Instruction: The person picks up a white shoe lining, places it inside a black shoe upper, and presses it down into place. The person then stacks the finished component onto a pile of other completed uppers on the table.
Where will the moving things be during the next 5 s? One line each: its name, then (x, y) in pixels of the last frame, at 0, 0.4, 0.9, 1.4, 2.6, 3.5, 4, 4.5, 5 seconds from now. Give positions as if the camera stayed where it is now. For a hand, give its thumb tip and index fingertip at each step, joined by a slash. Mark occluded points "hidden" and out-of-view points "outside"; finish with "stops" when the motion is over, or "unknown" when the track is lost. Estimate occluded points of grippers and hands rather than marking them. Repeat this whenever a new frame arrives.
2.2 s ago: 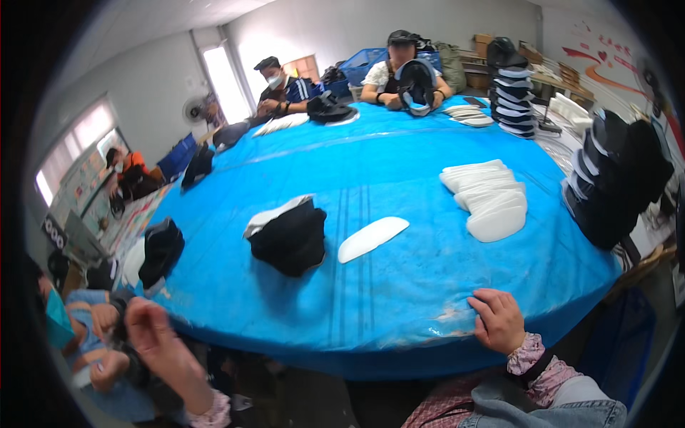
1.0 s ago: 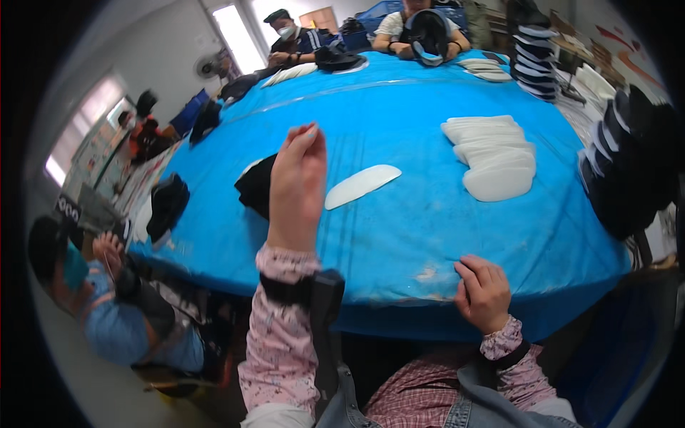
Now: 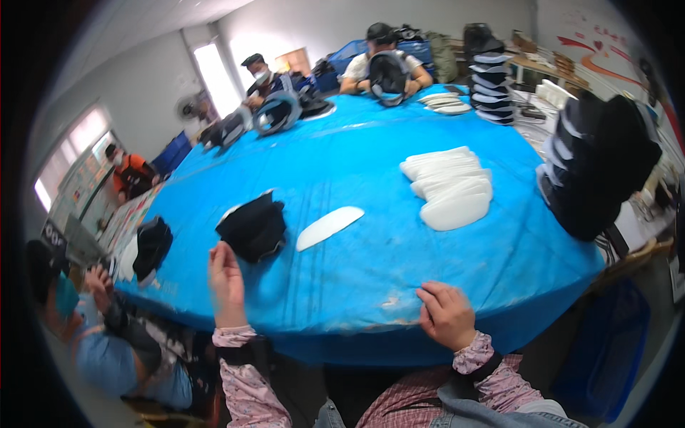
black shoe upper: (254, 227) (254, 227) (260, 222) (246, 232) (260, 269) (256, 276) (260, 274) (261, 272) (282, 268)
left hand: (220, 242)/(218, 244) (209, 253)/(206, 252) (263, 221)/(242, 200) (243, 226)/(236, 223) (256, 275)/(233, 264) (251, 296)/(242, 285) (246, 288)/(237, 282) (246, 290)/(244, 282) (263, 301)/(261, 285)
right hand: (425, 309)/(423, 294) (435, 298)/(429, 283) (442, 299)/(434, 286) (443, 295)/(435, 281) (445, 292)/(439, 277) (454, 294)/(452, 276) (443, 303)/(436, 285) (443, 311)/(434, 297) (440, 325)/(431, 305)

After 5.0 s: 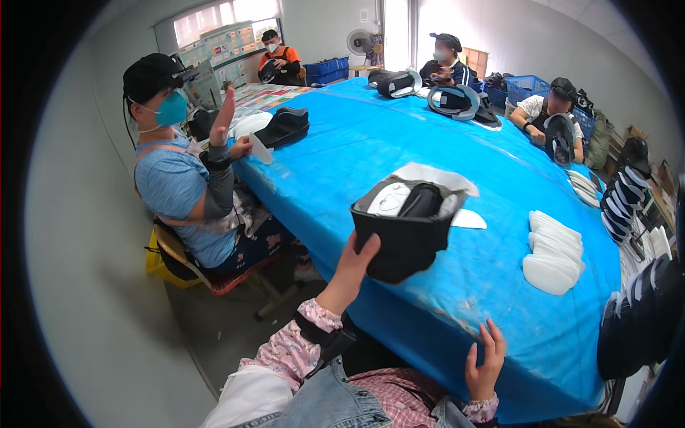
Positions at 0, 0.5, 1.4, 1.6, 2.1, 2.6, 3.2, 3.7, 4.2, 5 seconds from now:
black shoe upper: (408, 223) (507, 288) (512, 269) (479, 237) (448, 222) (427, 233) (404, 237) (417, 228) (438, 215) (400, 220)
white shoe lining: (467, 219) (467, 219) (467, 219) (467, 219) (467, 219) (467, 219) (435, 256) (495, 246) (511, 282) (507, 284)
left hand: (376, 236)/(374, 224) (450, 373)/(474, 290) (464, 295)/(469, 252) (435, 244)/(437, 227) (410, 232)/(412, 222) (396, 245)/(398, 237) (386, 251)/(385, 241) (387, 240)/(384, 229) (405, 233)/(396, 222) (393, 245)/(390, 237)
right hand: (475, 348)/(483, 327) (498, 345)/(522, 310) (480, 328)/(497, 294) (481, 304)/(500, 267) (456, 265)/(460, 249) (476, 231)/(474, 214) (472, 240)/(482, 222) (495, 245)/(498, 240) (522, 300)/(522, 296) (516, 300)/(525, 288)

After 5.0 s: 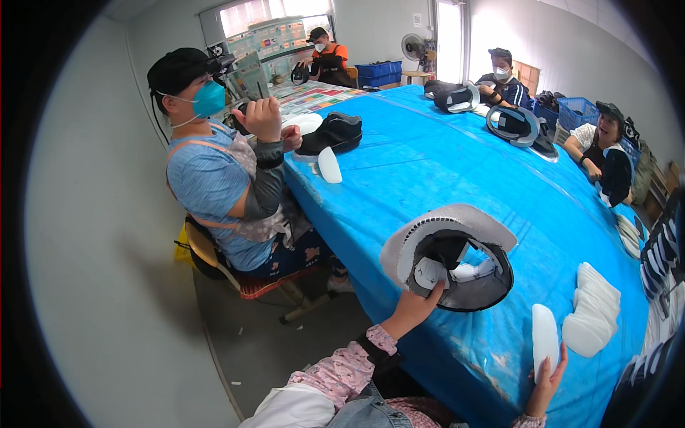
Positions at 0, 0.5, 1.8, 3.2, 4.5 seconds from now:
black shoe upper: (452, 258) (428, 254) (472, 166) (264, 147) (446, 229)
white shoe lining: (545, 340) (576, 332) (564, 343) (553, 346) (562, 342)
left hand: (441, 284)/(438, 274) (435, 280)/(432, 272) (492, 191)/(498, 199) (285, 179)/(299, 163) (454, 268)/(451, 262)
right hand: (549, 356)/(560, 344) (534, 363)/(553, 349) (534, 359)/(540, 353) (528, 357)/(531, 352) (514, 359)/(532, 343)

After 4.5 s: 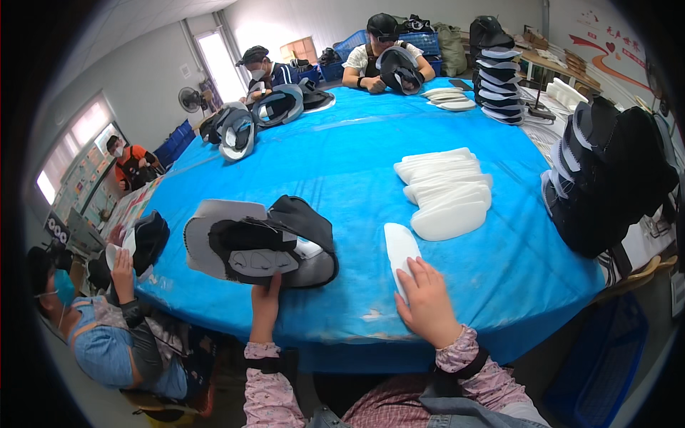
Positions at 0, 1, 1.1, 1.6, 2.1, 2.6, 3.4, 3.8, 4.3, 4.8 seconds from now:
black shoe upper: (261, 243) (302, 222) (313, 221) (302, 230) (381, 220) (371, 200) (340, 149) stops
white shoe lining: (404, 258) (412, 253) (416, 250) (403, 261) (411, 270) (407, 270) (419, 253) (428, 244) (419, 254) (412, 254)
left hand: (278, 272)/(277, 267) (285, 265)/(288, 259) (290, 265)/(293, 259) (291, 273)/(289, 266) (305, 250)/(290, 228) (323, 273)/(322, 253) (169, 278)/(172, 282) (157, 285)/(159, 287) (165, 286)/(167, 289) (172, 268)/(172, 271)
right hand: (399, 297)/(402, 271) (420, 277)/(427, 252) (421, 281)/(428, 253) (412, 291)/(420, 261) (412, 285)/(421, 250) (419, 283)/(426, 257) (437, 273)/(440, 246) (446, 264)/(449, 239) (434, 273)/(444, 248) (425, 277)/(438, 251)

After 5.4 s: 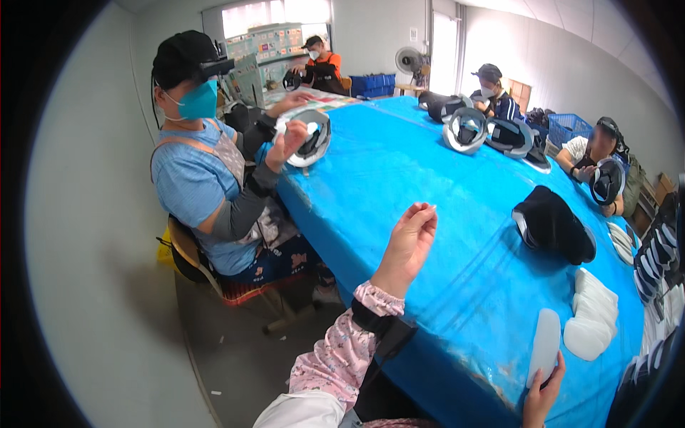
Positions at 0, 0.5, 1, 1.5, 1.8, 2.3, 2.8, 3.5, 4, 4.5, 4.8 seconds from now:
black shoe upper: (552, 225) (552, 225) (552, 225) (552, 225) (552, 225) (543, 219) (530, 223) (517, 236) (530, 268) (504, 237) (504, 237)
white shoe lining: (545, 347) (546, 347) (546, 346) (552, 351) (539, 349) (537, 353) (534, 352) (533, 351) (534, 353) (531, 347) (529, 347)
left hand: (427, 209)/(418, 207) (454, 254)/(450, 254) (447, 250)/(452, 248) (457, 253)/(461, 251) (516, 258)/(524, 244) (521, 225)/(517, 193) (504, 224)/(501, 197) (484, 240)/(489, 195) (475, 304)/(492, 264) outside outside
right hand: (540, 370)/(556, 354) (545, 371)/(560, 353) (539, 371)/(562, 350) (535, 378)/(551, 361) (538, 376)/(543, 376) (531, 376)/(542, 367) (528, 372)/(539, 364) (526, 371)/(538, 363) (528, 372)/(541, 364) (535, 372)/(548, 363) (536, 374)/(549, 360)

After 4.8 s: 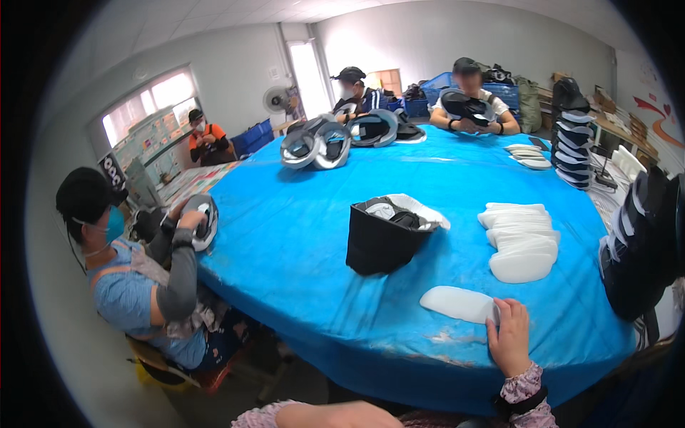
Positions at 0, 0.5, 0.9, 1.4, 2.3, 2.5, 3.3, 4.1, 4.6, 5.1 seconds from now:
left hand: outside (180, 291)/(160, 268) (282, 156)/(278, 129) (304, 128)/(302, 113) (337, 323)/(348, 304) (290, 286)/(293, 267) (286, 224)/(270, 196) (347, 151)/(336, 126) outside outside
right hand: (494, 321)/(499, 302) (500, 316)/(502, 299) (499, 319)/(502, 302) (484, 322)/(491, 303) (357, 303)/(340, 304) (347, 317)/(332, 324) (379, 335)/(370, 320) (490, 324)/(484, 317) (499, 323)/(494, 320) (501, 321)/(497, 319)

